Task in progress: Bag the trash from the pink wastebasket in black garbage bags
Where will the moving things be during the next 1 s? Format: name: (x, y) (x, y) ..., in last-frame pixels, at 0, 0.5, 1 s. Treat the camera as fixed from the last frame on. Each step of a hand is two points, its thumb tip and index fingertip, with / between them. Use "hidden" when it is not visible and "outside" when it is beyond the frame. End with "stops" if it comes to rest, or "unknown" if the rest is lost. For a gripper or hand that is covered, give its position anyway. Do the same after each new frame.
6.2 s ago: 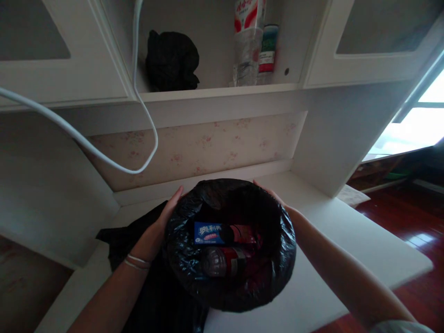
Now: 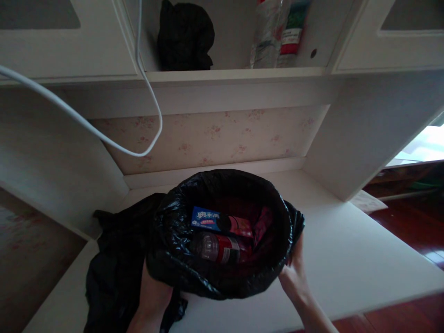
right hand: (273, 259)/(292, 220) (267, 259)/(288, 260) (294, 233)/(288, 224)

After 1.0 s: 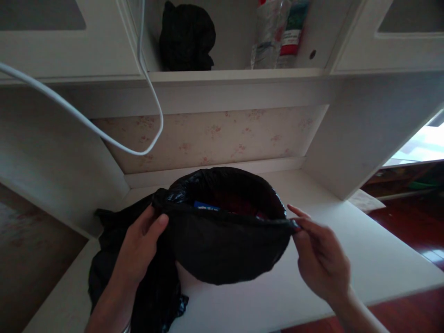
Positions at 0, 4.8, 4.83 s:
black garbage bag filled with trash: (223, 231) (217, 267) (212, 265)
left hand: (168, 210)/(168, 202) (186, 248)/(195, 232) (181, 250)/(190, 234)
right hand: (293, 229)/(287, 220) (223, 291)/(196, 230) (228, 284)/(206, 224)

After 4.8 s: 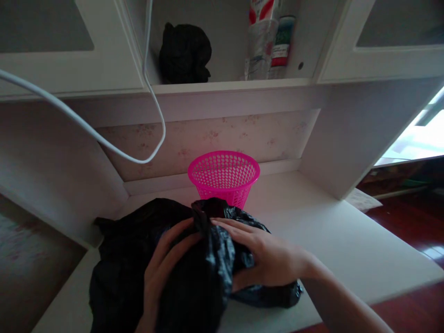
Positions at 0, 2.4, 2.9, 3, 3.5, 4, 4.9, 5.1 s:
black garbage bag filled with trash: (215, 268) (229, 257) (236, 281) (235, 281) (239, 285) (241, 278) (239, 266) (240, 266)
right hand: (232, 286)/(209, 227) (359, 231)/(353, 203) (316, 235)/(303, 231) (280, 233)/(275, 236) (245, 253)/(236, 219) (259, 246)/(263, 267) (237, 264)/(224, 258) (242, 257)/(230, 232)

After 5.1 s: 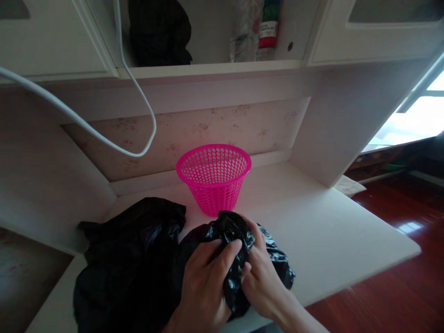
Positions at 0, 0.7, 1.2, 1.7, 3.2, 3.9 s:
black garbage bag filled with trash: (230, 264) (227, 275) (233, 273) (230, 277) (227, 263) (225, 263)
left hand: (236, 266)/(240, 243) (210, 231)/(222, 236) (217, 227)/(220, 240) (218, 232)/(223, 239) (218, 256)/(215, 236) (217, 260)/(226, 244)
right hand: (233, 253)/(220, 229) (237, 260)/(236, 258) (260, 255)/(273, 259) (262, 258)/(260, 253) (231, 279)/(225, 228) (229, 267)/(223, 240)

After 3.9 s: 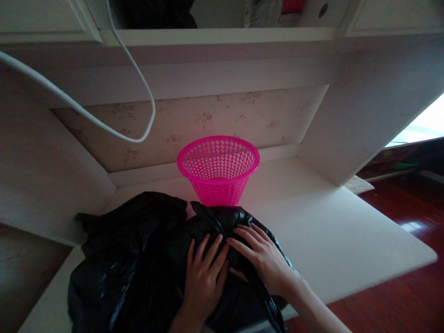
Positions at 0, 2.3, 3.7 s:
black garbage bag filled with trash: (228, 265) (333, 209) (305, 202)
empty black garbage bag: (121, 261) (121, 261) (154, 261)
left hand: (219, 261)/(229, 245) (219, 283)/(227, 267) (131, 266)/(132, 261)
right hand: (232, 270)/(226, 240) (347, 186)/(355, 171) (208, 225)/(205, 224)

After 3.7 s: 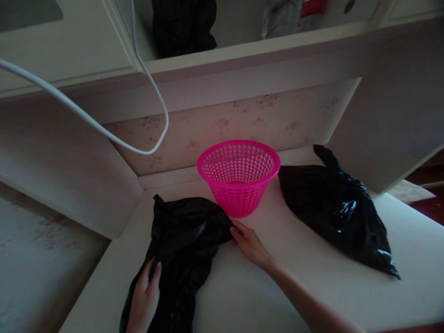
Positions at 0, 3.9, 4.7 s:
empty black garbage bag: (179, 259) (264, 212) (261, 228)
left hand: (158, 262)/(159, 257) (178, 210)/(167, 188) (198, 243)/(183, 219)
right hand: (228, 228)/(224, 227) (374, 167)/(328, 159) (337, 237)/(327, 202)

